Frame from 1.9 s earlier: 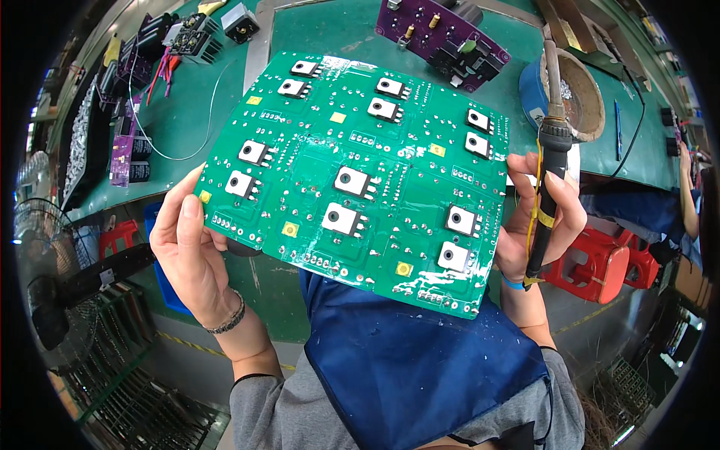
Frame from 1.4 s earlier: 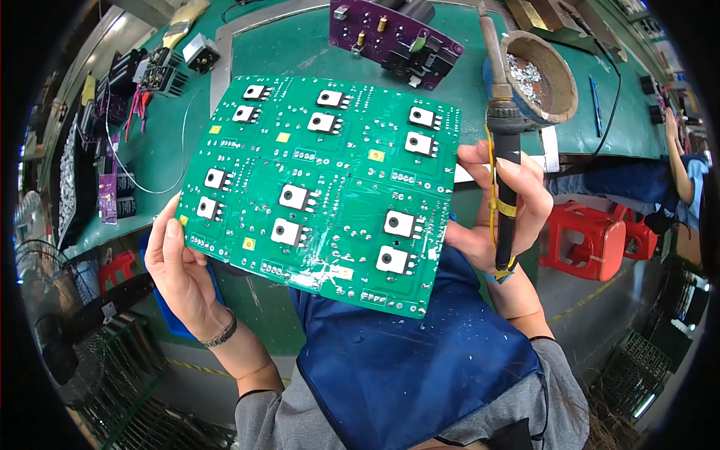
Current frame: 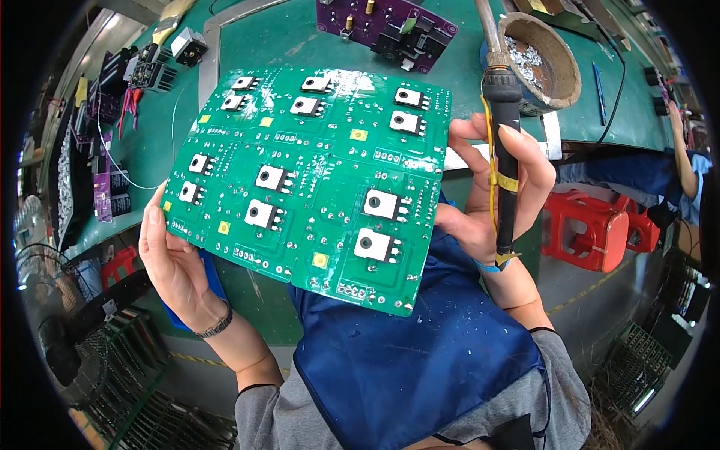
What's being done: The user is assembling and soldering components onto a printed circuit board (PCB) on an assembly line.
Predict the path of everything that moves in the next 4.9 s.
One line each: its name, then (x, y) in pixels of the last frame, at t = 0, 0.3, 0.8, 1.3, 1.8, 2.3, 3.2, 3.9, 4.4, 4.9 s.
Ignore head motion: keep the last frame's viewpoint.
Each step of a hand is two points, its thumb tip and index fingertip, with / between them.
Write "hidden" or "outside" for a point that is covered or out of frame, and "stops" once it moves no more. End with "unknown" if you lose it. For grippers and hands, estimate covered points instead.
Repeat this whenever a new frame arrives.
green circuit board panel: (309, 174) (310, 171) (303, 164) (300, 160) (294, 162) (299, 154) (311, 161) stops
soldering iron: (503, 107) (504, 103) (497, 95) (493, 93) (490, 92) (498, 87) (500, 109) (502, 112) (505, 112) (504, 120)
left hand: (148, 210)/(166, 179) (145, 205)/(165, 175) (141, 195)/(163, 165) (148, 187)/(166, 161) (142, 186)/(161, 162) (138, 197)/(156, 167) (151, 197)/(166, 171) (159, 193)/(172, 166) stops
right hand: (418, 221)/(498, 124) (423, 216)/(505, 116) (420, 198)/(501, 105) (413, 192)/(497, 102) (420, 182)/(494, 102) (435, 187)/(505, 107) (422, 208)/(497, 124) (414, 214)/(494, 139) (416, 217)/(495, 139) (414, 230)/(498, 155)

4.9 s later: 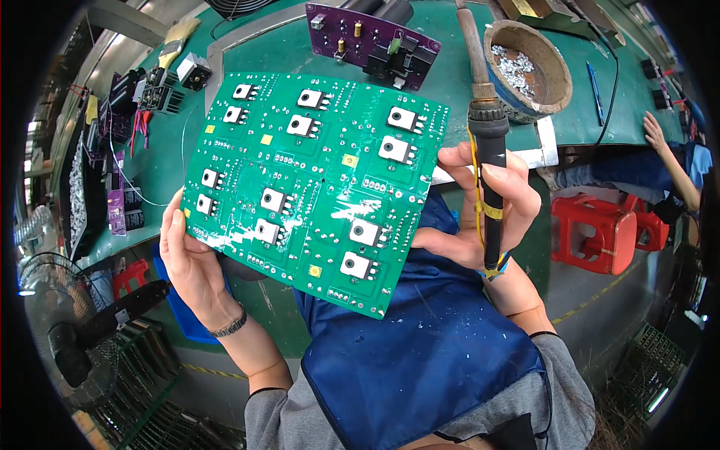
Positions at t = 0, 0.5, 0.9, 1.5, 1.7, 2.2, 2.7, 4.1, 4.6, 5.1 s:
green circuit board panel: (311, 182) (308, 181) (310, 196) (315, 200) (315, 200) (315, 193) (314, 193) (305, 168) stops
soldering iron: (488, 133) (489, 124) (496, 132) (512, 132) (514, 129) (512, 130) (507, 138) (457, 164) (444, 142) (419, 142)
thin solder wire: (151, 202) (151, 202) (151, 202) (151, 202) (151, 202) (151, 202) (151, 202) (147, 194) (242, 161) (283, 154)
left hand: (174, 212)/(185, 187) (163, 235)/(171, 202) (172, 218)/(186, 192) (178, 207)/(198, 187) (176, 208)/(197, 186) (164, 238)/(178, 208) (169, 266)/(171, 231) (188, 179)/(183, 163) (226, 186)/(215, 158) (273, 182)/(271, 159)
right hand: (408, 242)/(482, 167) (423, 234)/(494, 152) (419, 244)/(493, 167) (424, 246)/(508, 168) (426, 251)/(510, 166) (471, 256)/(527, 151) (469, 248)/(522, 148) (472, 233)/(487, 171) (486, 138)/(481, 130) (453, 131)/(452, 131)

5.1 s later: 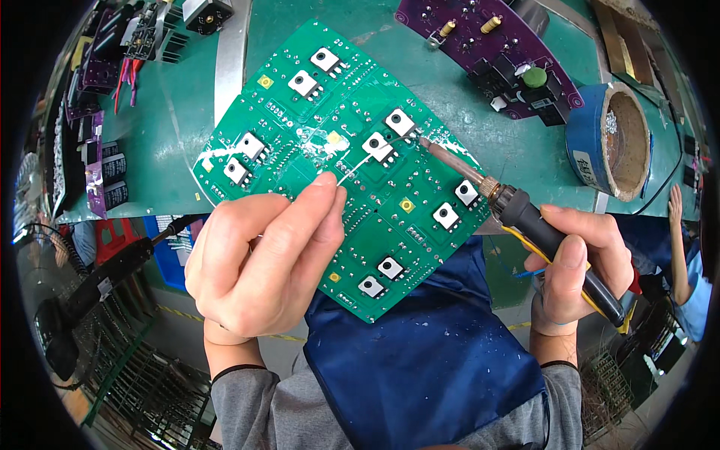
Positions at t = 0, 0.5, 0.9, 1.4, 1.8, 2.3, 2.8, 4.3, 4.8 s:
green circuit board panel: (345, 172) (345, 172) (345, 172) (345, 172) (345, 172) (355, 170) (385, 197) (436, 217) (450, 214)
soldering iron: (520, 214) (508, 221) (504, 222) (620, 254) (632, 247) (529, 225) (584, 230) (621, 228) (624, 222)
thin solder wire: (343, 180) (338, 177) (333, 174) (162, 129) (171, 207) stops
right hand: (569, 237)/(554, 212) (542, 249)/(542, 223) (531, 257)/(538, 225) (648, 313)/(642, 267) (649, 264)/(652, 239) (436, 279)/(511, 238) (493, 309)/(578, 229) (572, 298)/(617, 230) (569, 260)/(620, 227)

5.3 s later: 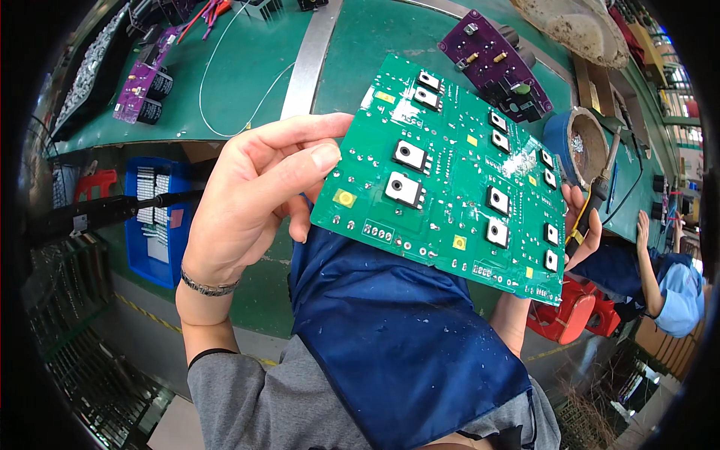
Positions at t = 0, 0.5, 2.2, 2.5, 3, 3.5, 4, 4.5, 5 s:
green circuit board panel: (461, 180) (458, 182) (457, 193) (450, 194) (452, 186) (444, 186) (443, 186) (440, 188) (435, 192)
soldering iron: (594, 200) (598, 208) (604, 219) (603, 218) (600, 224) (597, 222) (591, 219) (590, 215) (586, 211)
left hand: (332, 149)/(352, 125) (329, 158)/(348, 125) (303, 193)/(326, 142) (301, 191)/(325, 141) (296, 202)/(317, 141) (294, 194)/(312, 139) (291, 181)/(308, 133) (284, 168)/(304, 128) (279, 161)/(301, 126)
right hand: (570, 233)/(594, 213) (588, 247)/(592, 212) (565, 279)/(594, 229) (571, 280)/(597, 235) (562, 269)/(590, 229) (560, 266)/(586, 230) (559, 261)/(584, 231) (561, 255)/(583, 229) (562, 245)/(581, 222)

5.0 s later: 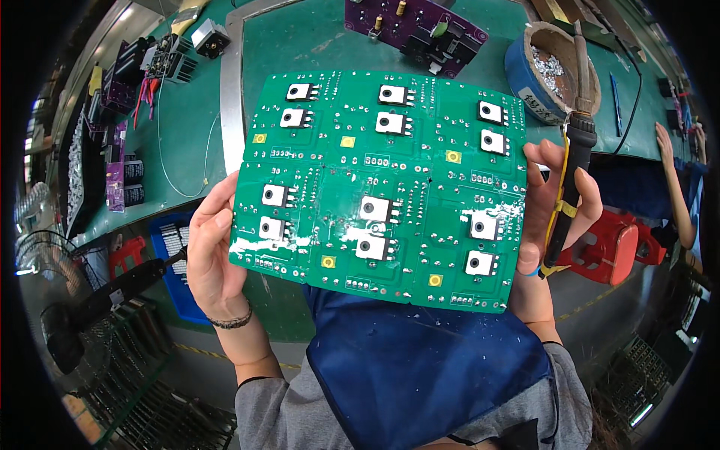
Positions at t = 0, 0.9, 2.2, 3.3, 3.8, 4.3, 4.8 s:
green circuit board panel: (377, 186) (335, 157) (322, 151) stops
soldering iron: (579, 146) (508, 133) (445, 166) (429, 176) (439, 179) (492, 177) (604, 154)
thin solder wire: (180, 192) (180, 192) (296, 154) (320, 124) (324, 135) (313, 128) (306, 140)
left hand: (224, 212)/(241, 168) (213, 149)/(225, 125) (277, 177)/(275, 149) (298, 166)/(304, 129) (303, 163)/(314, 141) (297, 162)/(301, 135) (301, 171)/(307, 148)
right hand: (556, 200)/(579, 161) (515, 178)/(534, 143) (556, 166)/(557, 127) (561, 152)/(550, 122) (547, 156)/(537, 130) (580, 222)/(563, 176) (635, 178)/(627, 155)

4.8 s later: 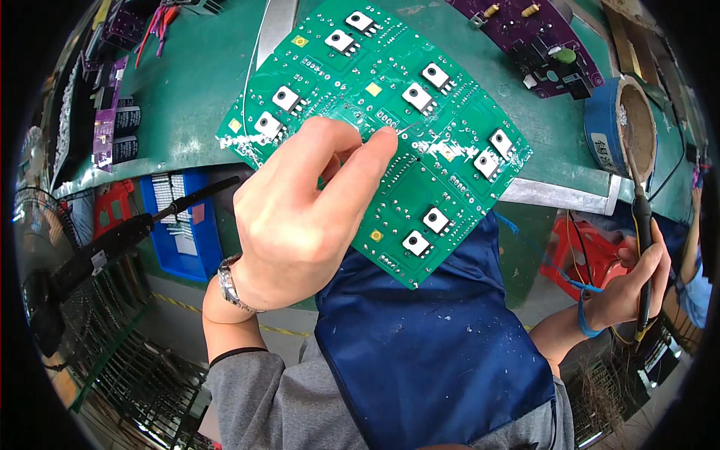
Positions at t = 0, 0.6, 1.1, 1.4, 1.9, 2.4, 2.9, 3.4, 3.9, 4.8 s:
green circuit board panel: (380, 135) (380, 135) (380, 135) (380, 135) (380, 135) (380, 135) (381, 131) (357, 132) (369, 169) (434, 189)
soldering iron: (642, 219) (587, 232) (518, 205) (544, 213) (649, 218) (650, 217) (662, 210) (674, 121) (656, 84) hidden
thin solder wire: (401, 132) (400, 140) (415, 128) (380, 134) (217, 182) (166, 204) stops
left hand: (364, 161)/(387, 137) (361, 164)/(381, 141) (380, 156)/(406, 131) (334, 168)/(355, 141) (214, 195)/(207, 189) (296, 234)/(297, 205) (353, 243)/(357, 187) (327, 244)/(324, 183) (270, 287)/(294, 228) (279, 289)/(333, 233)
right hand: (661, 252)/(660, 228) (631, 281)/(615, 239) (550, 232)/(547, 204) (590, 262)/(573, 217) (659, 238)/(659, 216) (662, 247)/(660, 225) (672, 243)/(669, 235) (687, 160)/(675, 122) (672, 109)/(657, 89) (616, 261)/(570, 177)

